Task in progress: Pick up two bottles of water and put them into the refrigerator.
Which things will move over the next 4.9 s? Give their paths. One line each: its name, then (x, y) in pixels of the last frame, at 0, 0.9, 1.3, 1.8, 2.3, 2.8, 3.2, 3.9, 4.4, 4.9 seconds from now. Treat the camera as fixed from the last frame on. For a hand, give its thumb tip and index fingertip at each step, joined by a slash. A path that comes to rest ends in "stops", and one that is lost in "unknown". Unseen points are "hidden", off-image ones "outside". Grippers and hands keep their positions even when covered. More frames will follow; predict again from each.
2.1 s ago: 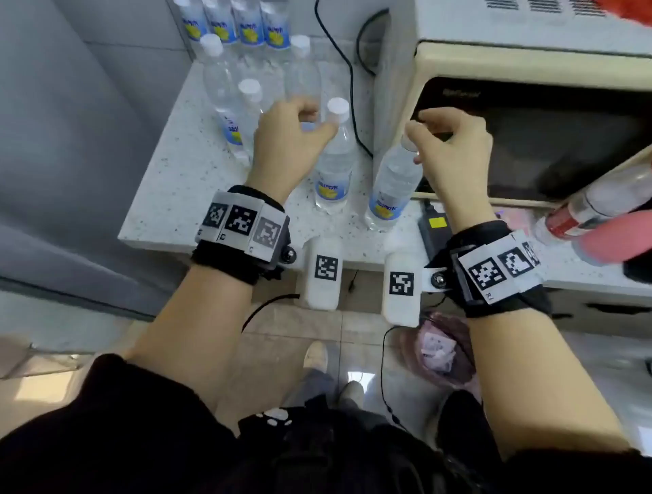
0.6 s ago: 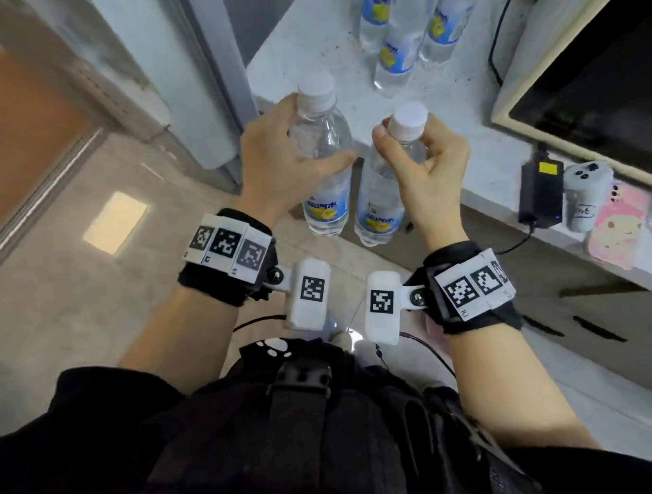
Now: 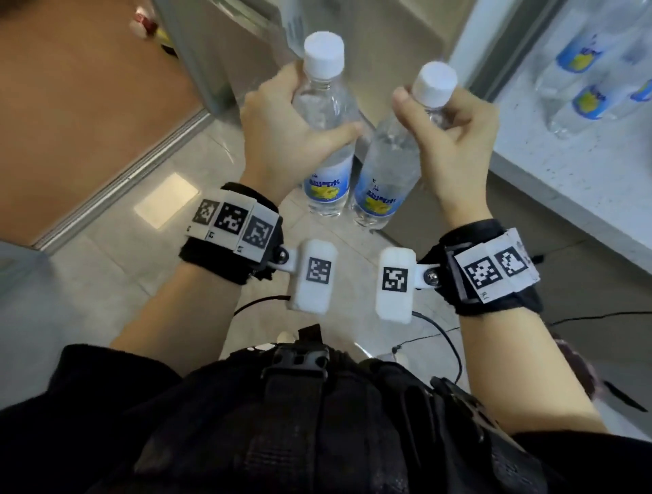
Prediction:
clear water bottle with white cap: (327, 127) (362, 18) (360, 53) (344, 53) (342, 40) stops
clear water bottle with white cap: (397, 153) (381, 40) (370, 73) (371, 92) (374, 91) stops
clear water bottle with white cap: (601, 94) (601, 94) (601, 94) (601, 94) (601, 94) (601, 94) (601, 94) (605, 76) (573, 86) (556, 134)
clear water bottle with white cap: (637, 94) (637, 94) (637, 94) (637, 94) (637, 94) (637, 94) (637, 94) (637, 94) (647, 67) (629, 108)
left hand: (362, 119)/(325, 90) (373, 32)/outside (365, 80)/(371, 40) (347, 78)/(363, 23) (407, 39)/(418, 39) (552, 182)/(563, 184) (651, 147)/outside outside/(651, 36) (644, 81)/(618, 50) (636, 120)/(598, 99)
right hand: (398, 96)/(398, 112) (366, 27)/(385, 14) (354, 71)/(383, 61) (346, 106)/(400, 95) (393, 130)/(426, 102) (535, 218)/(550, 199) (646, 189)/outside outside outside outside

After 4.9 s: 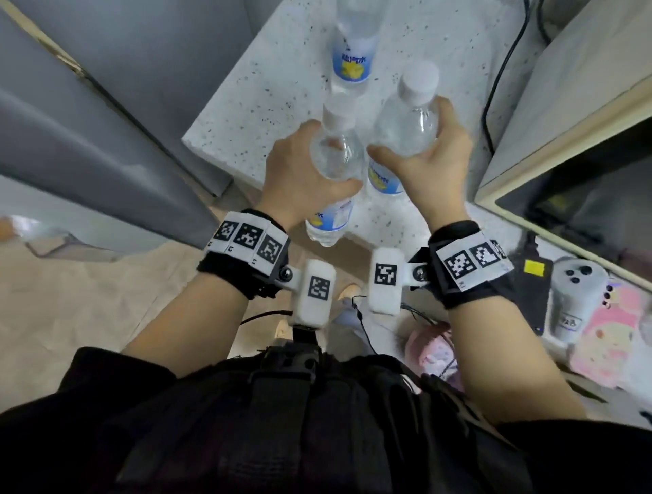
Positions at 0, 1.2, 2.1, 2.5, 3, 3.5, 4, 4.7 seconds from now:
clear water bottle with white cap: (334, 171) outside outside outside outside outside outside outside
clear water bottle with white cap: (402, 132) outside outside outside outside outside outside outside
left hand: (362, 180)/(329, 147) outside outside outside outside outside outside outside
right hand: (372, 144)/(411, 107) outside outside outside outside outside outside outside

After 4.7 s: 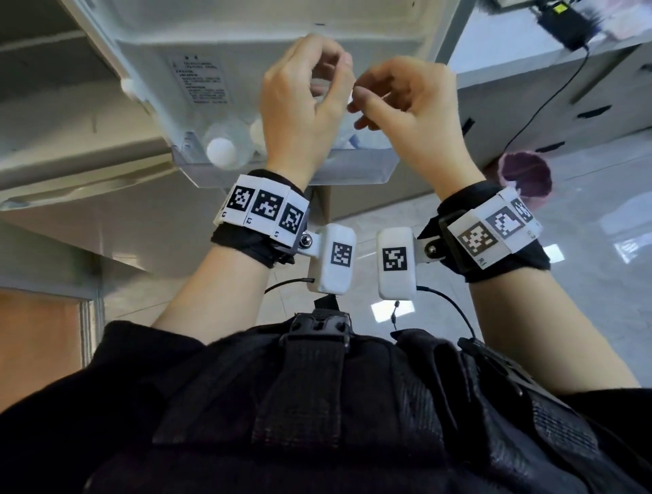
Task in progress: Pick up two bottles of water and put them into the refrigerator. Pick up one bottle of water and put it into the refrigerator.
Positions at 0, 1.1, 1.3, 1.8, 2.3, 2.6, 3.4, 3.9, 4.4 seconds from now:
clear water bottle with white cap: hidden outside outside outside outside outside (472, 123) (400, 269) (230, 249)
left hand: (337, 57)/(337, 73) (545, 19)/(540, 12) outside outside outside outside (547, 73)/(510, 92) (469, 240)/(423, 265) (270, 221)/(216, 245)
right hand: (359, 90)/(360, 93) (588, 31)/(582, 27) (570, 8)/(563, 4) outside outside outside (521, 94)/(535, 94) (450, 229)/(444, 230) (279, 176)/(265, 176)

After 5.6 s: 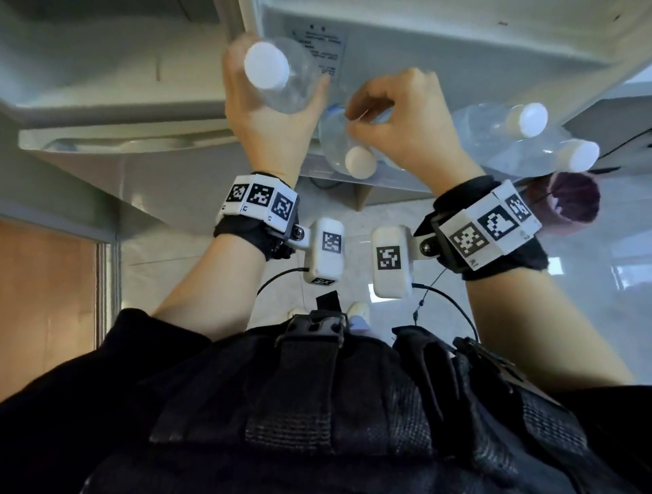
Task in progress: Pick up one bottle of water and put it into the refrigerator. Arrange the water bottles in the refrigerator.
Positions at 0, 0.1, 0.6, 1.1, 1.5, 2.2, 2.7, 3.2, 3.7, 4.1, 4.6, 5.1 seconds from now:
clear water bottle with white cap: (489, 127) (489, 127) (489, 127) (489, 135) (489, 142) (493, 87) (484, 98) stops
clear water bottle with white cap: (540, 153) (540, 153) (540, 153) (540, 153) (524, 157) (535, 102) (535, 113) stops
clear water bottle with white cap: (344, 141) (344, 141) (344, 141) (344, 141) (344, 141) (344, 141) (344, 141) (343, 144) (371, 114) (355, 96) stops
clear water bottle with white cap: (387, 155) (387, 155) (387, 155) (387, 155) (387, 155) (387, 155) (387, 155) (405, 149) (430, 126) (402, 136) stops
clear water bottle with white cap: (282, 76) (290, 90) (288, 130) (292, 143) (292, 143) (292, 143) (292, 143) (292, 143) (292, 143) (292, 143) (282, 128) (307, 81)
left hand: (325, 73)/(261, 49) (325, 88)/(267, 62) (312, 147)/(275, 113) (413, 144)/(394, 140) (517, 176)/(518, 132) (512, 61)/(518, 45) (436, 101)/(436, 99) (339, 167)/(327, 138) (391, 78)/(373, 43) (308, 55)/(290, 54) (296, 138)/(285, 112) (320, 44)/(300, 0)
right hand: (353, 122)/(345, 117) (353, 118)/(345, 114) (364, 110)/(354, 112) (478, 130)/(459, 124) (565, 181)/(593, 148) (570, 81)/(601, 84) (553, 111)/(546, 109) (382, 180)/(390, 125) (416, 101)/(434, 67) (413, 71)/(412, 37) (317, 125)/(309, 118) (387, 79)/(391, 58)

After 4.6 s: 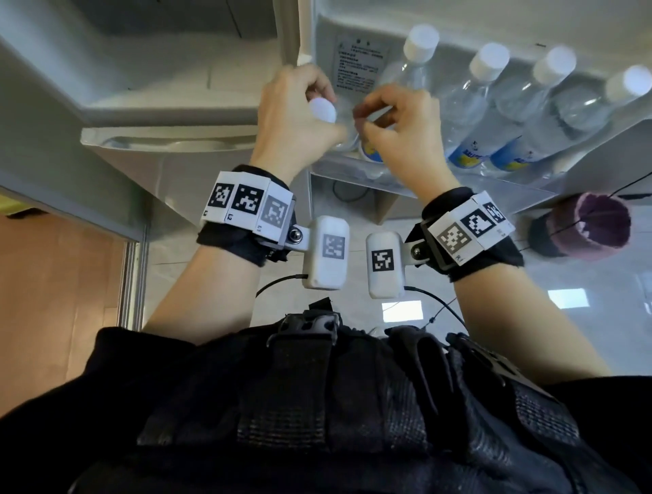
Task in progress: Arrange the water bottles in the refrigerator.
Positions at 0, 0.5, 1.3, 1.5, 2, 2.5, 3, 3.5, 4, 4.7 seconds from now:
clear water bottle with white cap: (509, 112) (509, 112) (509, 112) (509, 112) (509, 112) (502, 126) (505, 139) (516, 149) (516, 143) (520, 136)
clear water bottle with white cap: (568, 122) (568, 122) (568, 122) (568, 122) (568, 122) (568, 122) (568, 122) (554, 151) (552, 150) (548, 153)
clear water bottle with white cap: (403, 79) (403, 79) (398, 101) (398, 103) (424, 87) stops
clear water bottle with white cap: (464, 102) (464, 102) (464, 102) (464, 102) (464, 102) (490, 119) (473, 129) (465, 180) stops
clear water bottle with white cap: (331, 122) (356, 82) (353, 89) (353, 93) (346, 94) stops
left hand: (342, 133)/(335, 107) (371, 49)/(356, 11) (380, 53)/(359, 39) (376, 59)/(357, 38) (479, 74)/(471, 60) (504, 87)/(467, 61) (505, 95)/(469, 74) (577, 125)/(541, 86) (569, 116)/(536, 77) (569, 113)/(539, 71)
right hand: (362, 122)/(355, 115) (433, 79)/(437, 61) (415, 81)/(427, 50) (411, 80)/(429, 48) (569, 86)/(587, 73) (509, 101)/(536, 79) (510, 100)/(538, 88) (594, 128)/(619, 118) (585, 119)/(613, 116) (590, 112)/(614, 115)

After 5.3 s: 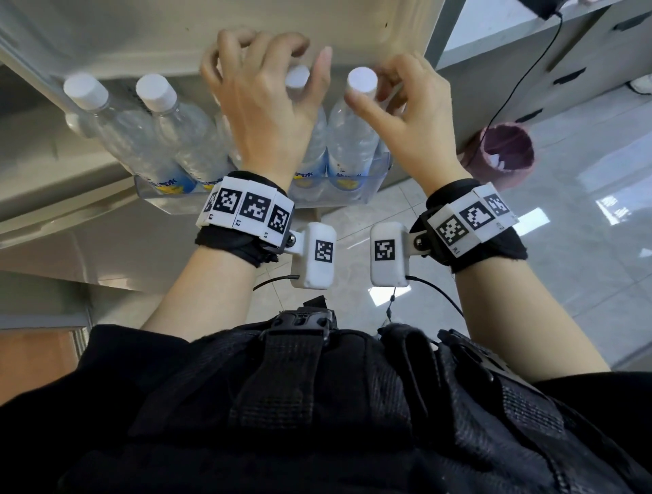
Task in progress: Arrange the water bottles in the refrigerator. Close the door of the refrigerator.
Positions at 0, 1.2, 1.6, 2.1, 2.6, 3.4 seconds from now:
clear water bottle with white cap: (308, 138) (386, 97) hidden hidden hidden hidden
clear water bottle with white cap: (352, 134) (421, 109) (458, 211) hidden hidden hidden
clear water bottle with white cap: (187, 132) (250, 109) hidden hidden hidden hidden
clear water bottle with white cap: (230, 138) (332, 102) hidden hidden hidden hidden
clear water bottle with white cap: (130, 138) (178, 110) hidden hidden hidden hidden
grey refrigerator door: (224, 41) (315, 46) (374, 144) (263, 280) (61, 308) outside
left hand: (321, 44)/(301, 58) outside (486, 86)/(451, 89) (311, 333)/(272, 440) outside outside
right hand: (352, 81)/(374, 86) (454, 27)/(439, 5) (455, 126)/(444, 112) (324, 317)/(332, 311) (54, 439)/(39, 446) outside

